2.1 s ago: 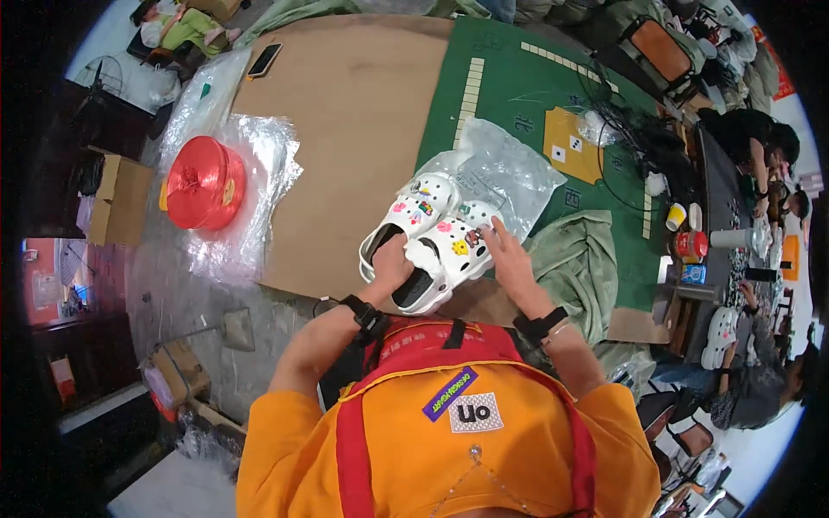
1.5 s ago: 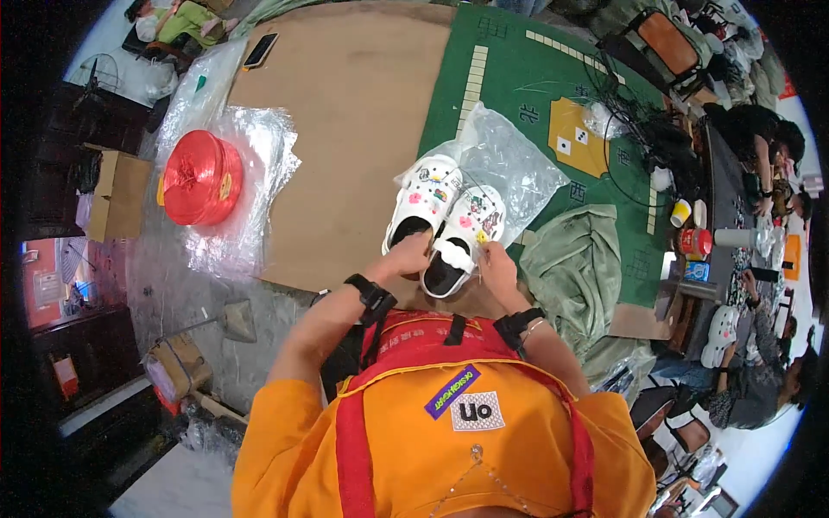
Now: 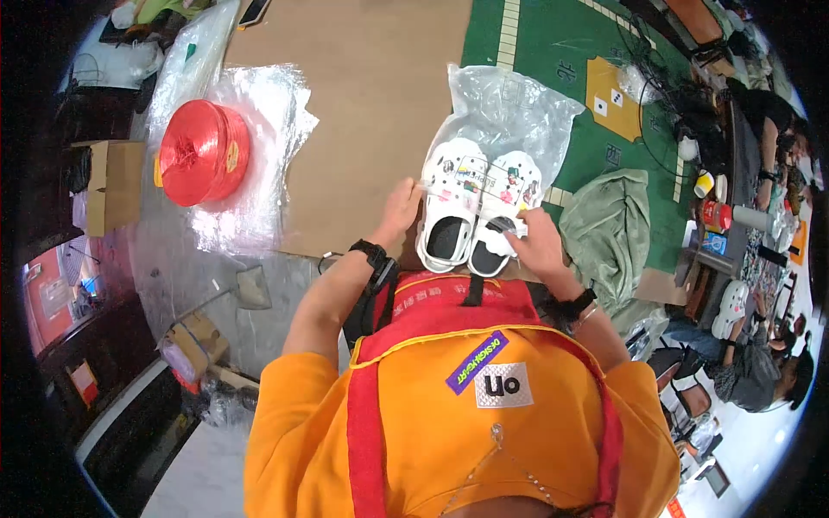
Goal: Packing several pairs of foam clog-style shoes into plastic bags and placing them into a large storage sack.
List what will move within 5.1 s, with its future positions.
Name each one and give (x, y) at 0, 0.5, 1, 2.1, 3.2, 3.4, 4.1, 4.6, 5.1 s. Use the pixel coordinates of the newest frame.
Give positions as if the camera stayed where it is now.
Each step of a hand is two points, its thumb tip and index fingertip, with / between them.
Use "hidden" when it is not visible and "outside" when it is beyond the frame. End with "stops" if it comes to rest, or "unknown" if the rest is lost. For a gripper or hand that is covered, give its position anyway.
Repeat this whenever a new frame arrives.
white clog with charms: (451, 203) (449, 202) (448, 200) (479, 211) (443, 115) stops
white clog with charms: (505, 211) (506, 208) (503, 211) (549, 213) (495, 135) stops
clear plastic bag: (508, 129) (502, 132) (502, 129) (504, 207) (459, 146) (459, 146) (452, 144) (462, 136) (468, 133)
left hand: (421, 188)/(415, 192) (418, 190)/(414, 185) (414, 190)/(413, 185) (420, 190)/(421, 211) (361, 180)/(365, 182) (419, 204)/(417, 191) (464, 229)/(451, 229) (475, 229)/(472, 256) (484, 218)/(489, 236)
right hand: (510, 232)/(520, 216) (481, 261)/(486, 257) (526, 229)/(535, 213) (582, 219)/(583, 216) (487, 231)/(494, 227) (508, 219)/(511, 226) (487, 235)/(488, 239) (486, 220)/(481, 229) (483, 217)/(480, 229)

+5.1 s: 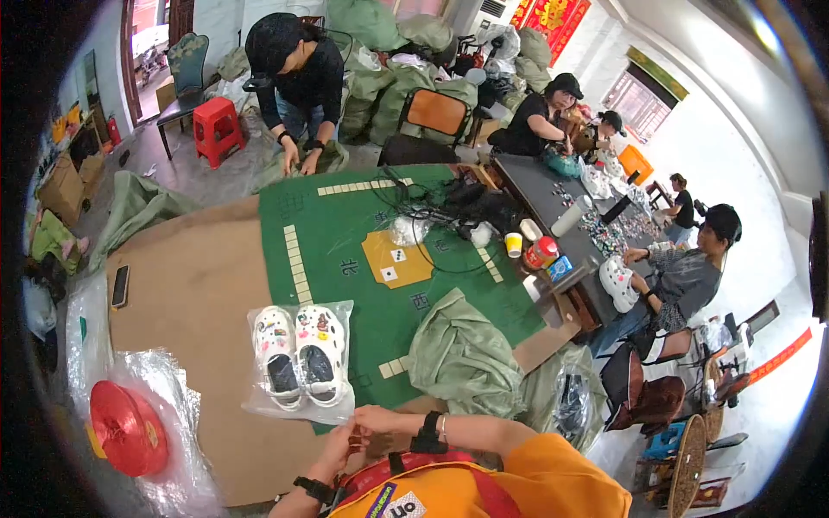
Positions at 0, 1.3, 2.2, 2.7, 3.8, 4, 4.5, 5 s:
white clog with charms: (277, 356) (283, 360) (199, 273) (204, 252) stops
white clog with charms: (320, 354) (327, 354) (239, 256) (240, 240) stops
clear plastic bag: (301, 365) (314, 368) (225, 277) (223, 255) stops
teal clog with charms: hidden hidden (400, 325) (400, 325) (454, 329) (457, 335) (456, 335) (434, 328)
teal clog with charms: hidden hidden (362, 415) (365, 400) (440, 415) (444, 419) stops
left hand: (349, 418)/(363, 428) (278, 388)/(257, 383) (196, 314)/(186, 305) (335, 401)/(322, 386) (394, 435)/(376, 413) (402, 440)/(390, 418) (418, 429)/(401, 415) (428, 419)/(406, 400)
right hand: (349, 418)/(354, 427) (350, 390)/(361, 380) (249, 319)/(257, 295) (421, 378)/(423, 364) (452, 356)/(455, 339) (458, 364)/(457, 350) (457, 341)/(457, 346) (438, 343)/(433, 344)

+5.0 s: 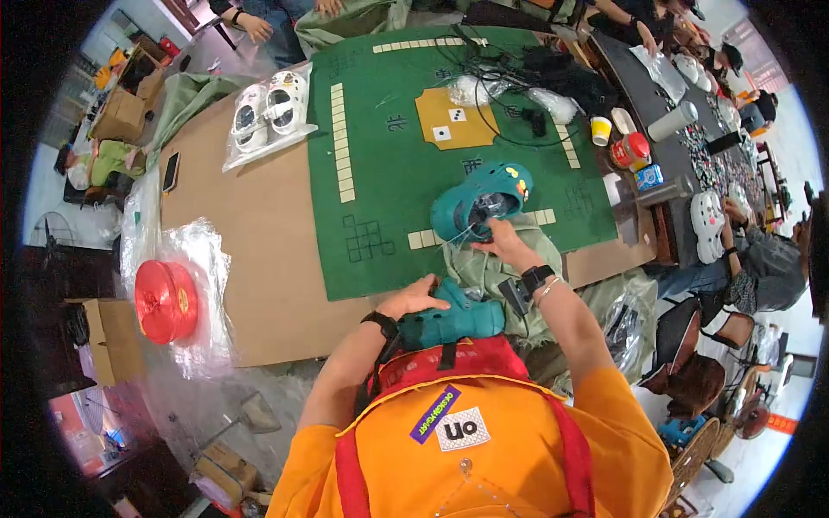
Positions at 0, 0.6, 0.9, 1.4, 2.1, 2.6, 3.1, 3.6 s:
teal clog with charms: (481, 202) (381, 223) (381, 223) (379, 215) (329, 230) (328, 243) stops
teal clog with charms: (452, 317) (423, 280) (426, 247) (421, 246) (348, 274) (367, 270) (377, 268) (374, 254)
clear plastic bag with barcode label: hidden hidden hidden hidden (540, 29) (540, 29) (408, 163) (398, 153)
left hand: (449, 308)/(436, 278) (421, 303)/(411, 287) (410, 291)/(410, 273) (387, 269)/(382, 255) (331, 280)/(329, 270) (350, 302)/(333, 276) (358, 291)/(337, 264) (347, 282)/(335, 268)
right hand: (484, 221)/(479, 221) (421, 209)/(419, 201) (463, 235)/(469, 221) (437, 246)/(441, 227) (386, 281)/(371, 273) (393, 291)/(402, 266) (494, 195)/(517, 192) (466, 224)/(465, 221)

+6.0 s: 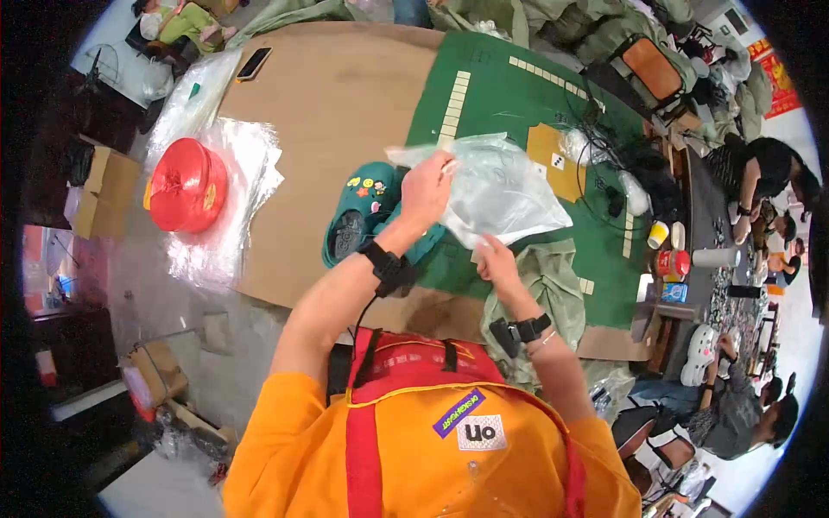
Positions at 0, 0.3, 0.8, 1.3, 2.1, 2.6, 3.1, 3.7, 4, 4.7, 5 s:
teal clog with charms: (361, 211) (361, 211) (361, 211) (363, 207) (363, 205) (357, 165) (497, 236) (409, 219) (398, 224) (390, 222) (389, 222)
teal clog with charms: (417, 242) (417, 242) (417, 242) (417, 242) (407, 224) (355, 223) (456, 303) (425, 275) (421, 279) (425, 264) (431, 260)
clear plastic bag with barcode label: (497, 189) (461, 193) (446, 135) (429, 168) (475, 177) (544, 203) (514, 197) (479, 197) (467, 192) (461, 188) (447, 178)
left hand: (455, 168)/(452, 163) (440, 179)/(450, 163) (361, 129)/(367, 94) (360, 258)/(354, 235) (375, 220)/(367, 213) (327, 211)/(326, 188) (429, 249)/(446, 247) (395, 247)/(397, 238) (386, 248)/(384, 241) (388, 249)/(381, 234) (393, 246)/(382, 229)
right hand: (478, 248)/(479, 234) (504, 225)/(502, 214) (534, 211)/(524, 202) (489, 216)/(503, 186) (531, 220)/(550, 186) (496, 229)/(524, 196) (513, 263)/(537, 217) (498, 272)/(486, 232) (488, 277)/(477, 239) (473, 283)/(468, 248) (473, 270)/(481, 246)

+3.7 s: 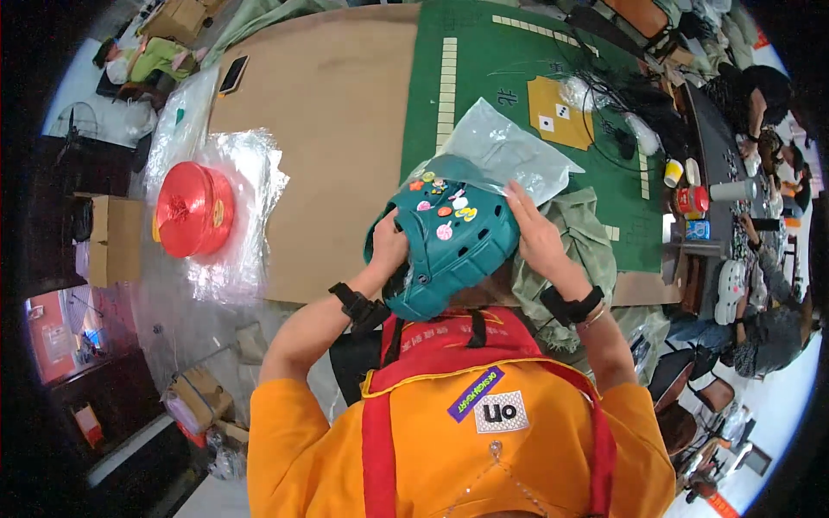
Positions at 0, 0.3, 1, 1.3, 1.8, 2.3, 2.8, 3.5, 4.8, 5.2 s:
teal clog with charms: (427, 190) (417, 197) (408, 197) (407, 198) (414, 202) (405, 193) (409, 185) (412, 187) (424, 187) (424, 187)
teal clog with charms: (453, 245) (450, 249) (451, 233) (457, 228) (465, 231) (458, 224) (457, 219) (457, 220) (470, 224) (470, 224)
clear plastic bag with barcode label: (501, 153) (489, 151) (487, 148) (470, 141) (468, 142) (465, 138) (456, 139) (457, 137) stops
left hand: (419, 221)/(418, 212) (409, 224)/(405, 218) (411, 225)/(401, 211) (415, 221)/(401, 205) (428, 230)/(422, 214) (419, 221)/(411, 205) (408, 223)/(412, 205) (430, 207)/(421, 180) (416, 212)/(421, 206) (380, 205)/(385, 192)
right hand: (528, 229)/(509, 191) (517, 236)/(501, 199) (504, 244)/(493, 209) (501, 231)/(505, 206) (510, 225)/(511, 211) (499, 222)/(501, 215) (490, 227)/(493, 213) (458, 204)/(463, 203) (448, 225)/(457, 221) (439, 226)/(445, 213)

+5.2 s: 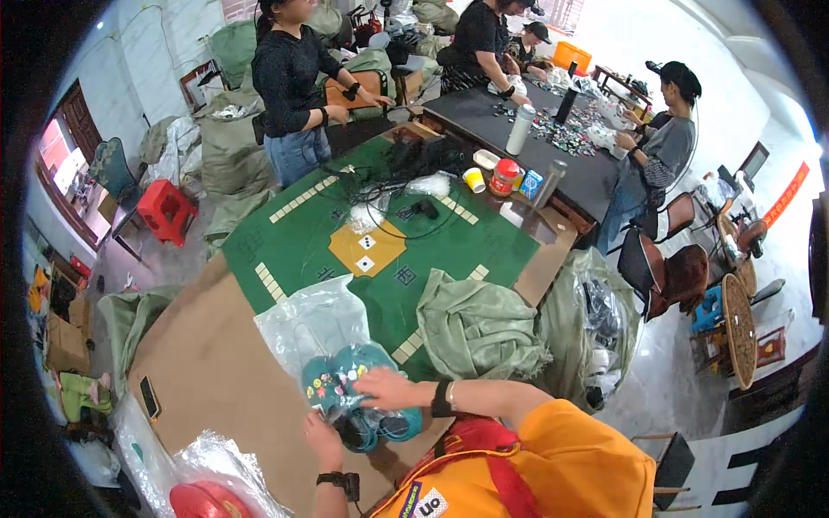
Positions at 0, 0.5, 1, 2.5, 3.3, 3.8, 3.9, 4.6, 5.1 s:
teal clog with charms: (330, 398) (340, 399) (336, 401) (297, 377) stops
teal clog with charms: (378, 390) (383, 382) (374, 362) (337, 345) (337, 365) stops
clear plastic bag with barcode label: (320, 334) (332, 342) (317, 365) (316, 362) (327, 386) (329, 388) (329, 386) (327, 385) (323, 381)
left hand: (323, 424)/(317, 413) (332, 420)/(329, 414) (307, 413)/(318, 416) (227, 373)/(234, 375) (302, 455)/(301, 451) (306, 449)/(298, 447) (303, 448)/(294, 446) (347, 435)/(362, 438) (384, 418)/(395, 425)
right hand: (367, 404)/(362, 393) (409, 372)/(402, 358) (402, 337)/(399, 337) (358, 272)/(359, 273) (394, 405)/(396, 396) (409, 410)/(415, 409) (412, 408)/(414, 405) (409, 419)/(411, 417) (403, 422)/(405, 421)

